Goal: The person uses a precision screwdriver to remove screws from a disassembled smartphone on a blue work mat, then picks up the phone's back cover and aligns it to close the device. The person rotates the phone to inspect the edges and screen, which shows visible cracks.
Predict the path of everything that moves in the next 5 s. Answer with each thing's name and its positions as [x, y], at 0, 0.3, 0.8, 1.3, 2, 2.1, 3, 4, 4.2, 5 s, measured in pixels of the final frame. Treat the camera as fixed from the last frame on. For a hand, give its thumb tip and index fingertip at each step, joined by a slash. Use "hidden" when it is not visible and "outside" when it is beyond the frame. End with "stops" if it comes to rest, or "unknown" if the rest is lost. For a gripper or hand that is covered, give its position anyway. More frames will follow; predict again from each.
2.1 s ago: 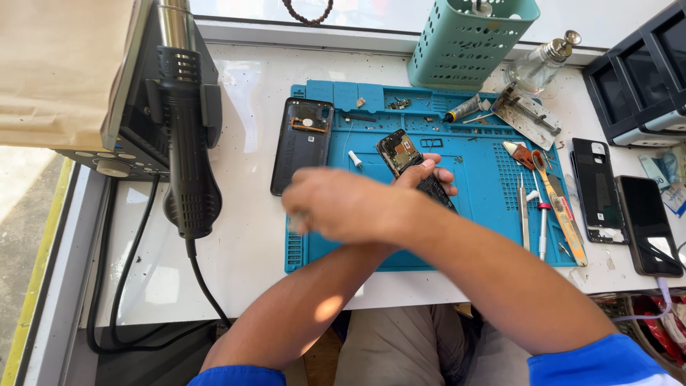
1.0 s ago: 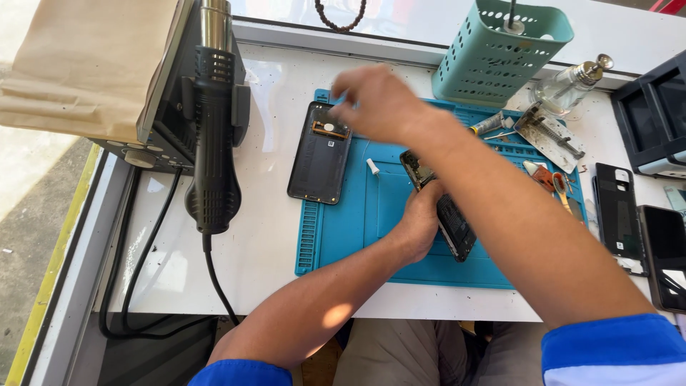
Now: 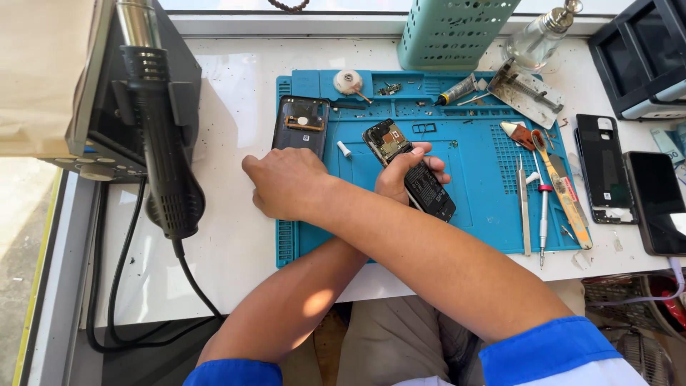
black smartphone with cracked screen: [409, 172] [410, 171] [384, 131] [396, 180] [402, 173] [402, 173] [414, 168] [400, 162] [401, 164] [421, 167]
black phone back cover with green sticker: [299, 137] [328, 136] [415, 146] [440, 166] [455, 162] [456, 162] [444, 161] [429, 156] [431, 159] [453, 162]
left hand: [417, 150]/[427, 146] [419, 150]/[431, 146] [394, 140]/[423, 137] [375, 124]/[429, 131] [373, 122]/[442, 134] [373, 124]/[441, 135] [371, 131]/[441, 139] [387, 151]/[422, 125] [391, 158]/[424, 129] [397, 131]/[425, 131]
right hand: [260, 189]/[263, 175] [278, 183]/[277, 181] [409, 180]/[406, 159] [461, 198]/[454, 181] [439, 223]/[449, 178] [439, 224]/[448, 179] [411, 221]/[436, 178] [436, 221]/[426, 221] [423, 223]/[404, 235] [430, 223]/[411, 234]

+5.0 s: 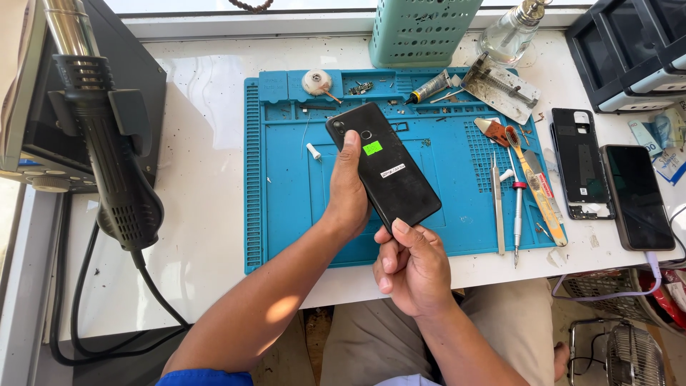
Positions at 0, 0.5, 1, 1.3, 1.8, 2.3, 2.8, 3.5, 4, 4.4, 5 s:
black smartphone with cracked screen: [384, 168] [398, 158] [381, 162] [380, 168] [379, 171] [399, 189] [404, 191] [419, 190] [425, 198] [441, 193] [440, 202]
black phone back cover with green sticker: [384, 168] [398, 158] [375, 162] [376, 167] [374, 171] [397, 189] [402, 191] [419, 190] [425, 198] [439, 198] hidden
left hand: [356, 133]/[387, 132] [369, 131]/[386, 151] [355, 137]/[379, 163] [355, 134]/[383, 167] [355, 135]/[379, 174] [380, 145]/[397, 185] [389, 146]/[403, 189] [394, 161]/[395, 192] [396, 171]/[402, 196] [412, 200]/[413, 194] [427, 217]/[420, 198]
right hand: [396, 225]/[377, 237] [377, 219]/[368, 265] [365, 228]/[387, 257] [385, 229]/[403, 262] [378, 239]/[395, 264] [403, 208]/[419, 243] [413, 210]/[421, 245] [434, 211]/[429, 225] [455, 204]/[445, 227] [494, 194]/[468, 180] [478, 203]/[448, 190]

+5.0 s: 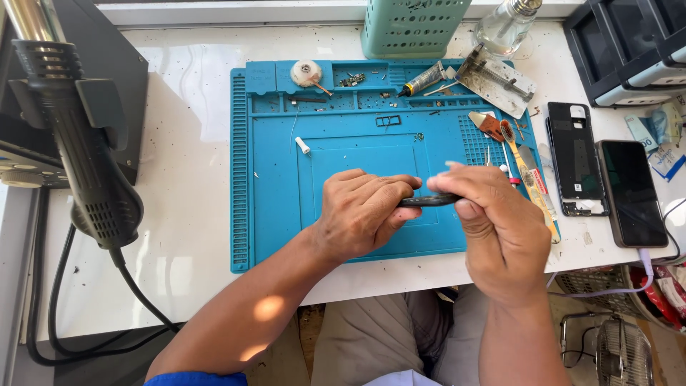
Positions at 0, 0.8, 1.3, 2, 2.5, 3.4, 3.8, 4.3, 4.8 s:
black smartphone with cracked screen: [429, 200] [442, 226] [462, 214] [460, 216] [461, 221] [398, 225] [396, 223] [402, 227] [404, 231]
left hand: [415, 216]/[410, 195] [443, 239]/[429, 216] [445, 224]/[444, 211] [442, 219]/[440, 217] [448, 226]/[443, 223] [383, 229]/[389, 218] [387, 224]/[392, 219] [387, 229]/[391, 219] [391, 237]/[392, 228]
right hand: [468, 202]/[438, 187] [468, 235]/[459, 220] [512, 220]/[510, 214] [488, 216]/[505, 216] [478, 220]/[473, 220] [411, 227]/[401, 221] [409, 225]/[401, 220] [430, 230]/[417, 222] [428, 236]/[422, 226]

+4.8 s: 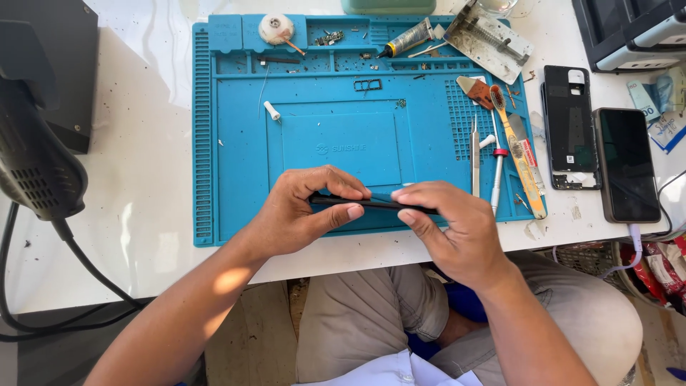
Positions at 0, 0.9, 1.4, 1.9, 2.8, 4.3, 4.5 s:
black smartphone with cracked screen: [377, 203] [385, 207] [388, 192] [396, 219] [503, 190] [481, 178] [484, 178]
small black SIM tray: [368, 85] [368, 85] [368, 85] [368, 85] [368, 85] [371, 51] [376, 57]
left hand: [362, 208]/[364, 199] [362, 216]/[363, 205] [337, 185]/[353, 181] [319, 207]/[369, 194] [498, 136]/[471, 170] [368, 50]/[375, 49] [369, 52]/[385, 59]
right hand: [402, 208]/[397, 197] [433, 220]/[418, 202] [459, 195]/[438, 184] [444, 225]/[439, 216] [495, 222]/[497, 185] [483, 204]/[484, 165] [485, 205]/[486, 168]

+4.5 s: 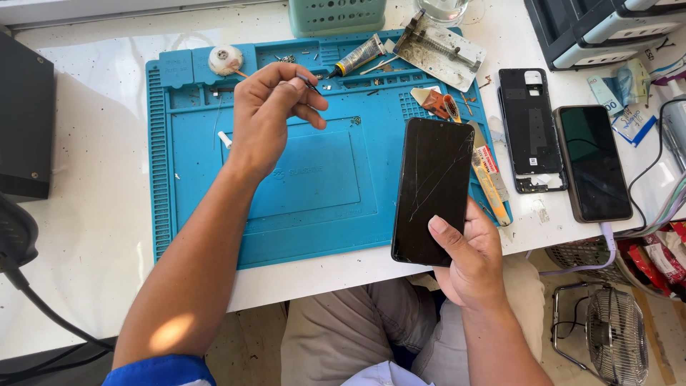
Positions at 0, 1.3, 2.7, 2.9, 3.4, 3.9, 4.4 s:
black smartphone with cracked screen: [433, 192] [439, 201] [428, 213] [425, 214] [427, 224] [424, 222] [378, 220]
small black SIM tray: [309, 84] [392, 159] hidden hidden hidden hidden hidden
left hand: [299, 80]/[318, 85] [392, 165]/[398, 157] [380, 168]/[383, 168] [383, 167]/[382, 160] [384, 186]/[407, 138] [395, 170]/[416, 135] [394, 159]/[383, 161]
right hand: [434, 220]/[437, 181] [443, 226]/[436, 193] [441, 236]/[429, 208] [437, 242]/[426, 212] [440, 263]/[426, 229] [426, 255]/[416, 220] [391, 264]/[372, 242]

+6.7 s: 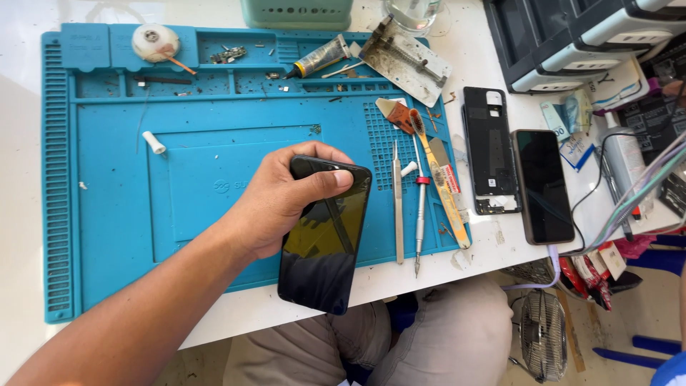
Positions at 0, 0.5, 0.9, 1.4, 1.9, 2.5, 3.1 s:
black smartphone with cracked screen: [325, 235] [324, 243] [332, 265] [338, 269] [334, 275] [331, 304] [327, 218]
left hand: [349, 176]/[346, 171] [350, 181]/[348, 173] [364, 202]/[361, 197] [381, 229]/[369, 213] [386, 241]/[369, 226] [383, 249]/[367, 239] [332, 146]/[323, 159]

